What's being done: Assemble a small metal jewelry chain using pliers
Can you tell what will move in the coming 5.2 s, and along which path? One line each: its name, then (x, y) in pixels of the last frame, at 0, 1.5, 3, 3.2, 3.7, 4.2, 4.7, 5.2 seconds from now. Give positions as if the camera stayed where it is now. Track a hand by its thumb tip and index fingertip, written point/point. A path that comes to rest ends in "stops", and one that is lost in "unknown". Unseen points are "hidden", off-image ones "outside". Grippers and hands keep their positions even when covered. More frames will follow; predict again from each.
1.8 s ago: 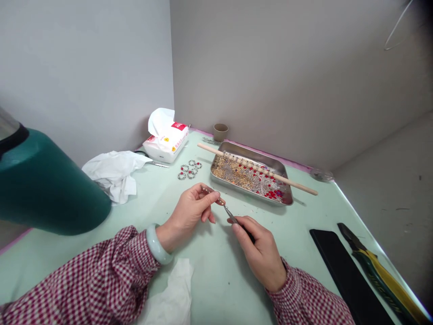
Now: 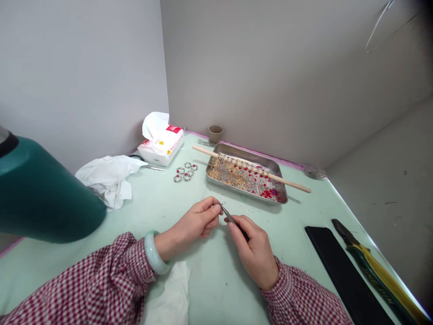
small beaded metal jewelry chain: (221, 205) (222, 215) (222, 206) (223, 208) (223, 208) (225, 213) (220, 204) (221, 206)
left hand: (222, 206)/(218, 214) (223, 214)/(216, 222) (223, 208)/(223, 217) (224, 209)/(225, 219) (224, 211)/(225, 218) (225, 213)/(228, 221) (221, 207)/(218, 216) (221, 208)/(222, 217)
right hand: (231, 224)/(223, 221) (236, 229)/(238, 239) (235, 223)/(229, 223) (234, 224)/(229, 224) (235, 223)/(229, 224) (239, 214)/(229, 224) (234, 222)/(228, 226) (233, 223)/(227, 225)

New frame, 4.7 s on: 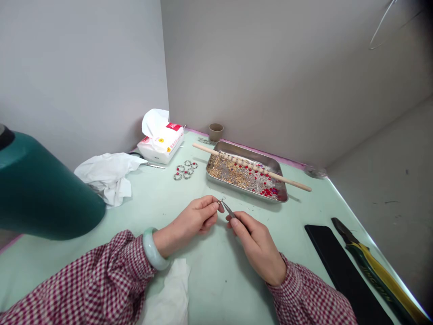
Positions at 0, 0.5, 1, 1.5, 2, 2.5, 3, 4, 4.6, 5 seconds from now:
small black-handled needle-nose pliers: (234, 216) (234, 217) (233, 217) (231, 215) (235, 213) (234, 215) (234, 217) (231, 216) (232, 216) (213, 241)
left hand: (221, 205)/(219, 214) (221, 206)/(222, 215) (222, 207)/(222, 217) (222, 206)/(219, 216) (221, 205)/(226, 213) (221, 206)/(226, 212) (221, 205)/(225, 214) (219, 203)/(221, 214) (220, 205)/(219, 215) (216, 198)/(214, 208)
right hand: (234, 220)/(228, 224) (233, 220)/(227, 223) (234, 221)/(229, 223) (232, 219)/(225, 226) (236, 217)/(228, 216) (235, 218)/(230, 225) (235, 221)/(227, 222) (233, 220)/(227, 224) (235, 222)/(232, 224) (220, 246)/(216, 245)

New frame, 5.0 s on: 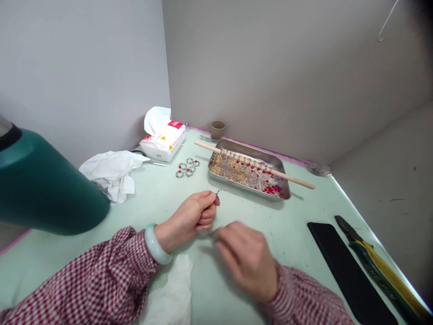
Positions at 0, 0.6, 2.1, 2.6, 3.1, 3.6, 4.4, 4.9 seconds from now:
small black-handled needle-nose pliers: (215, 237) (246, 207) (245, 207) (238, 209) (236, 212) (235, 213) stops
small beaded metal jewelry chain: (217, 193) (228, 207) (231, 216) (223, 197) (221, 197) (222, 199) (221, 203) (222, 203)
left hand: (218, 195)/(216, 204) (227, 210)/(229, 214) (232, 213)/(222, 226) (223, 200)/(219, 210) (223, 200)/(218, 210) (222, 201)/(218, 211) (222, 204)/(222, 212) (222, 205)/(222, 213)
right hand: (221, 241)/(217, 241) (240, 207)/(236, 210) (237, 210)/(236, 217) (238, 213)/(232, 218) (235, 216)/(231, 220) (235, 218)/(231, 219) (235, 219)/(233, 225) (235, 219)/(234, 227)

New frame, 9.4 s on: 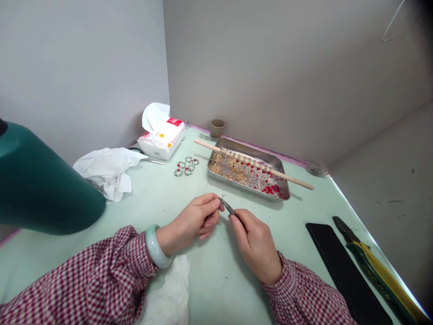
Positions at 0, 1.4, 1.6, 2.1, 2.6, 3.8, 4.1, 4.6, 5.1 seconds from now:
small black-handled needle-nose pliers: (233, 213) (239, 226) (236, 221) (234, 215) (232, 215) (234, 217) (236, 220) (235, 221) (235, 213)
small beaded metal jewelry chain: (221, 199) (228, 191) (223, 188) (227, 189) (227, 191) (230, 195) (231, 199) (232, 199) (233, 195)
left hand: (221, 201)/(221, 211) (223, 200)/(220, 214) (222, 199)/(218, 211) (225, 202)/(220, 212) (223, 199)/(220, 215) (225, 210)/(217, 222) (224, 214)/(215, 223) (224, 215)/(213, 225) (227, 207)/(223, 216)
right hand: (234, 217)/(230, 222) (237, 219)/(231, 234) (238, 217)/(230, 229) (234, 219)/(233, 229) (233, 220)/(234, 231) (236, 223)/(227, 224) (236, 225)/(229, 228) (235, 227)/(228, 230) (236, 218)/(229, 224)

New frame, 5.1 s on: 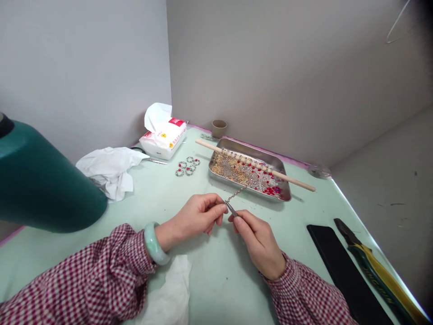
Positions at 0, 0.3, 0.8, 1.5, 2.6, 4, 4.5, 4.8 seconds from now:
left hand: (228, 207)/(224, 217) (227, 209)/(222, 217) (224, 202)/(231, 216) (225, 208)/(219, 217) (225, 214)/(222, 222) (228, 208)/(223, 220) (224, 211)/(219, 221) (222, 211)/(213, 222)

